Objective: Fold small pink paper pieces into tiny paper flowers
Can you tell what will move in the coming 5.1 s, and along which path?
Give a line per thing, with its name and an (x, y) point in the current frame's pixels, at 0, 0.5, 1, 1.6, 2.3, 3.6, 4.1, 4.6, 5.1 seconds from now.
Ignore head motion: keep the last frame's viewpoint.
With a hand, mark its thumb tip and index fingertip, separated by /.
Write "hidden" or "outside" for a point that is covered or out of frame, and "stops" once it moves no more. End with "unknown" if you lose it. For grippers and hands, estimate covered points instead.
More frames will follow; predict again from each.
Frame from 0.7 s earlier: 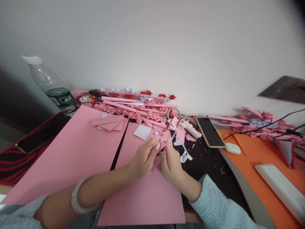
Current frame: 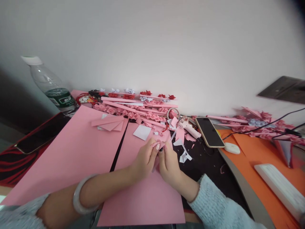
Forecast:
left hand: (158, 144)/(158, 153) (157, 140)/(157, 146) (160, 141)/(157, 139) (160, 141)/(156, 135) (157, 144)/(156, 137) (159, 143)/(161, 141) (157, 143)/(159, 139) (156, 142)/(159, 145) (157, 142)/(159, 147)
right hand: (159, 150)/(158, 154) (164, 142)/(163, 150) (162, 144)/(162, 151) (165, 141)/(166, 150) (162, 143)/(163, 148) (165, 139)/(164, 140) (164, 140)/(162, 139) (164, 140)/(161, 140) (161, 143)/(161, 144)

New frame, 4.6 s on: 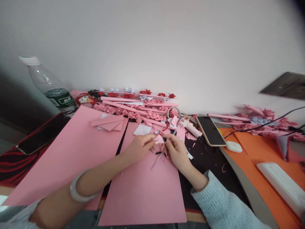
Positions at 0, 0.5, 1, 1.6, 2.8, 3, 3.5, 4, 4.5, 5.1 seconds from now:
small folded pink paper piece: (159, 139) (158, 141) (158, 146) (158, 146) (157, 146) (157, 146) (159, 143) stops
left hand: (157, 141)/(160, 144) (157, 141)/(160, 146) (158, 147)/(159, 153) (158, 148)/(157, 154) (161, 147)/(152, 149) (160, 147)/(153, 151) (159, 142)/(149, 151) (159, 142)/(155, 149) (159, 142)/(156, 148) (158, 139)/(156, 147)
right hand: (165, 139)/(162, 139) (162, 142)/(162, 143) (160, 145)/(161, 147) (160, 145)/(163, 149) (162, 145)/(166, 153) (162, 145)/(168, 153) (163, 142)/(170, 151) (162, 143)/(169, 152) (163, 141)/(165, 153) (163, 143)/(163, 151)

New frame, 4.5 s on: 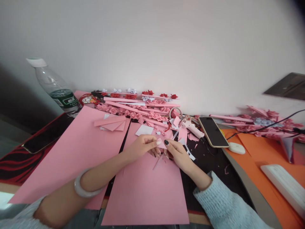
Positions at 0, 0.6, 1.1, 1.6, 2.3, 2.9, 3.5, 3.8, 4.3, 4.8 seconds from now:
small folded pink paper piece: (162, 144) (161, 144) (159, 142) (161, 147) (162, 149) (163, 149) (162, 150) (161, 151) (161, 149) (161, 144)
left hand: (162, 142)/(159, 149) (160, 140)/(159, 148) (159, 140)/(159, 145) (164, 147)/(162, 150) (164, 149)/(163, 151) (164, 149)/(162, 153) (164, 151)/(162, 154) (163, 150)/(161, 154) (165, 150)/(163, 153) (161, 145)/(160, 148)
right hand: (166, 142)/(167, 154) (166, 144)/(166, 152) (165, 146)/(162, 140) (164, 144)/(163, 147) (164, 144)/(166, 147) (165, 139)/(166, 144) (163, 142)/(166, 150) (161, 146)/(169, 153) (163, 143)/(170, 153) (165, 141)/(168, 151)

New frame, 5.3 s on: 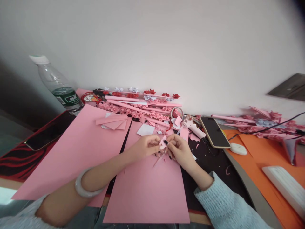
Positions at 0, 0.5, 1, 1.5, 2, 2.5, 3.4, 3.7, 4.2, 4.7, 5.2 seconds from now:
left hand: (164, 147)/(164, 148) (164, 145)/(162, 149) (164, 144)/(163, 144) (163, 142)/(165, 142) (163, 139)/(164, 143) (162, 139)/(162, 143) (163, 143)/(164, 137) (165, 148)/(164, 141) (166, 152)/(164, 142) (165, 148)/(162, 150) (165, 147)/(162, 147)
right hand: (166, 142)/(167, 143) (170, 142)/(163, 133) (170, 141)/(163, 136) (169, 142)/(165, 143) (169, 144)/(161, 140) (167, 147)/(159, 141) (172, 139)/(171, 135) (164, 144)/(168, 153) (163, 146)/(167, 155) (165, 141)/(168, 153) (165, 141)/(170, 151)

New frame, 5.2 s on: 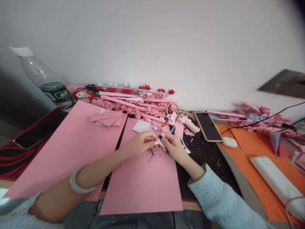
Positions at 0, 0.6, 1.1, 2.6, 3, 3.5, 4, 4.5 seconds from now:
small folded pink paper piece: (160, 142) (160, 141) (156, 137) (153, 140) (154, 139) (156, 139) (155, 141) (156, 143)
left hand: (159, 142)/(158, 142) (160, 141)/(158, 143) (154, 134)/(155, 134) (154, 137)/(153, 134) (155, 136)/(153, 131) (154, 136)/(152, 131) (155, 138)/(155, 133) (158, 141)/(159, 140)
right hand: (160, 136)/(165, 145) (161, 136)/(166, 146) (162, 136)/(160, 135) (161, 139)/(154, 137) (159, 137)/(160, 141) (157, 139)/(157, 145) (157, 141)/(157, 147) (156, 144)/(155, 148)

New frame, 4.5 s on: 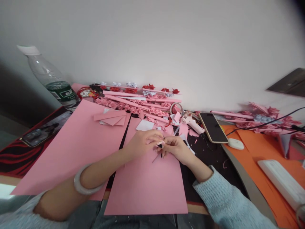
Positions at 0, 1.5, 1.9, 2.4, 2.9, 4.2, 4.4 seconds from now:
small folded pink paper piece: (160, 144) (161, 137) (163, 139) (161, 137) (160, 139) (157, 136) (156, 136)
left hand: (162, 142)/(164, 141) (158, 136)/(159, 131) (160, 141)/(165, 139) (159, 135)/(160, 127) (161, 138)/(163, 140) (160, 136)/(162, 135) (161, 139)/(162, 136)
right hand: (160, 145)/(159, 149) (165, 136)/(161, 146) (165, 138)/(163, 144) (165, 137)/(165, 145) (168, 139)/(163, 137) (169, 142)/(159, 136) (170, 142)/(159, 136)

